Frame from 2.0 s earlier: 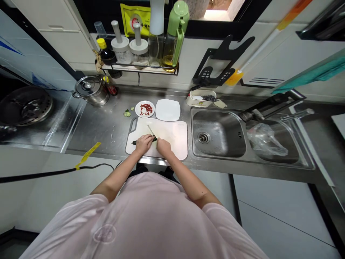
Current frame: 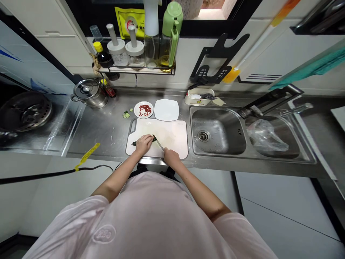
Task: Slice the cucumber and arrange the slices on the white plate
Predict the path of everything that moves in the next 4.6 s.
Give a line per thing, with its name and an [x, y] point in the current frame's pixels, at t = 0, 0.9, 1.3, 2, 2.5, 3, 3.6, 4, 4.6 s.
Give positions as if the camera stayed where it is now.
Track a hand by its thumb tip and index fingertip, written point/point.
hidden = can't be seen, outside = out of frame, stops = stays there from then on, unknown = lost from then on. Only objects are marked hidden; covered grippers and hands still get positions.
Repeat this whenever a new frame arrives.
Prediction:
kitchen knife: [161, 146] [167, 143] [166, 142] [166, 144] [168, 141] [172, 142] [173, 142] [172, 142] [170, 137]
cucumber slice: hidden [164, 139] [164, 136] [159, 137] [147, 126] [139, 123] stops
left hand: [152, 140]/[154, 138] [151, 139]/[152, 136] [150, 135]/[149, 130] [159, 139]/[159, 136] [147, 126]/[146, 126] [139, 123]/[138, 121] [140, 122]/[138, 120] [140, 122]/[139, 123] [148, 133]/[148, 133]
right hand: [167, 154]/[165, 153] [173, 149]/[172, 144] [172, 147]/[172, 139] [168, 147]/[169, 139] [174, 147]/[175, 139] [178, 148]/[178, 141] [179, 149]/[179, 142] [178, 149]/[179, 142] [175, 143]/[174, 140]

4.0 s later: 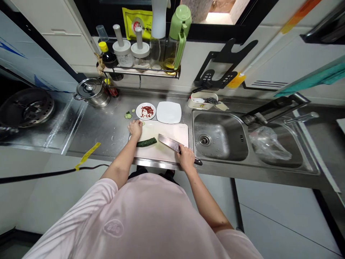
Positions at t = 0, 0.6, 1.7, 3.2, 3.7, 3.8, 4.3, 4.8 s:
kitchen knife: [174, 145] [171, 140] [160, 143] [158, 142] [154, 136] [154, 137] [158, 143] [156, 141]
left hand: [141, 123]/[141, 124] [149, 136]/[149, 135] [153, 142]/[155, 140] stops
right hand: [179, 152]/[180, 146] [176, 147]/[175, 144] [164, 149]/[164, 148] [163, 148]/[162, 148] [159, 143]/[158, 143] [160, 144]/[158, 144] [163, 150]/[162, 150] [162, 147]/[161, 147]

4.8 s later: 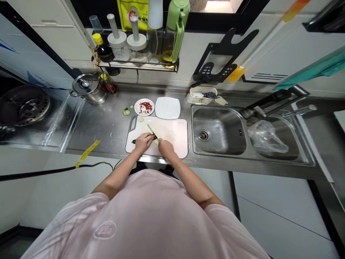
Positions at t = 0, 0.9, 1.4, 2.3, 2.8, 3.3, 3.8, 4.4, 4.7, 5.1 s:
kitchen knife: [155, 137] [154, 134] [158, 141] [155, 136] [155, 135] [157, 138] [157, 139] [159, 141] [160, 141] [162, 138]
right hand: [161, 143]/[160, 143] [159, 141]/[158, 141] [163, 148]/[162, 147] [161, 144]/[160, 144] [160, 143]/[159, 142] [162, 146]/[161, 145] [163, 146]/[161, 145] [163, 147]/[162, 147] [164, 148]/[164, 147] [167, 145]/[167, 143]

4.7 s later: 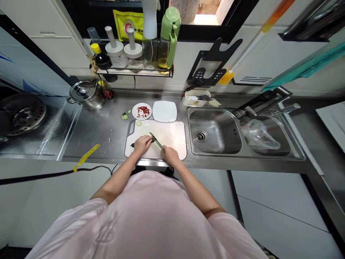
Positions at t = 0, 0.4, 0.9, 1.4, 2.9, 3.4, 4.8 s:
kitchen knife: [159, 144] [161, 141] [163, 141] [163, 142] [168, 140] [168, 140] [161, 138]
cucumber slice: hidden [160, 137] [160, 134] [159, 136] [142, 124] stops
left hand: [151, 140]/[153, 139] [150, 138]/[151, 137] [156, 135]/[155, 130] [160, 137]/[161, 134] [139, 125]/[140, 123] [139, 125]/[140, 123] [146, 137]/[146, 135]
right hand: [163, 150]/[163, 150] [166, 147]/[166, 146] [167, 147]/[168, 140] [167, 149]/[168, 141] [172, 147]/[173, 142] [173, 148]/[173, 143] [166, 145]/[166, 142]

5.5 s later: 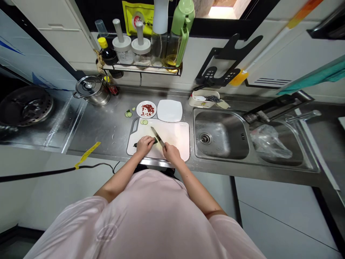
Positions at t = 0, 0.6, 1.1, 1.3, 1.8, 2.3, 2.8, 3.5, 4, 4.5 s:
right hand: [165, 147]/[165, 147] [164, 150]/[164, 150] [167, 155]/[166, 154] [168, 155]/[167, 154] [164, 150]/[163, 150] [160, 144]/[159, 145] [164, 151]/[164, 151] [162, 146]/[161, 146] [164, 150]/[162, 150] [163, 149]/[162, 149]

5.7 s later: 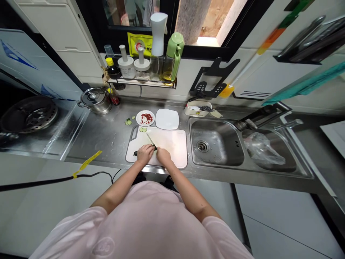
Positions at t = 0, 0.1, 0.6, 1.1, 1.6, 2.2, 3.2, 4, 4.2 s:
kitchen knife: [154, 145] [155, 145] [157, 148] [154, 144] [159, 151] [161, 154] [162, 147] stops
left hand: [153, 150]/[155, 148] [153, 149]/[155, 148] [154, 149]/[155, 148] [154, 149]/[155, 148] [154, 149]/[155, 148] [154, 150]/[155, 149] [152, 145]/[153, 145] [154, 138]/[153, 133] [159, 142]/[158, 138]
right hand: [159, 152]/[158, 151] [160, 153]/[159, 153] [162, 155]/[160, 155] [159, 151]/[157, 151] [163, 158]/[162, 158] [166, 161]/[164, 161] [166, 154]/[166, 152] [167, 154]/[168, 146] [167, 156]/[168, 148]

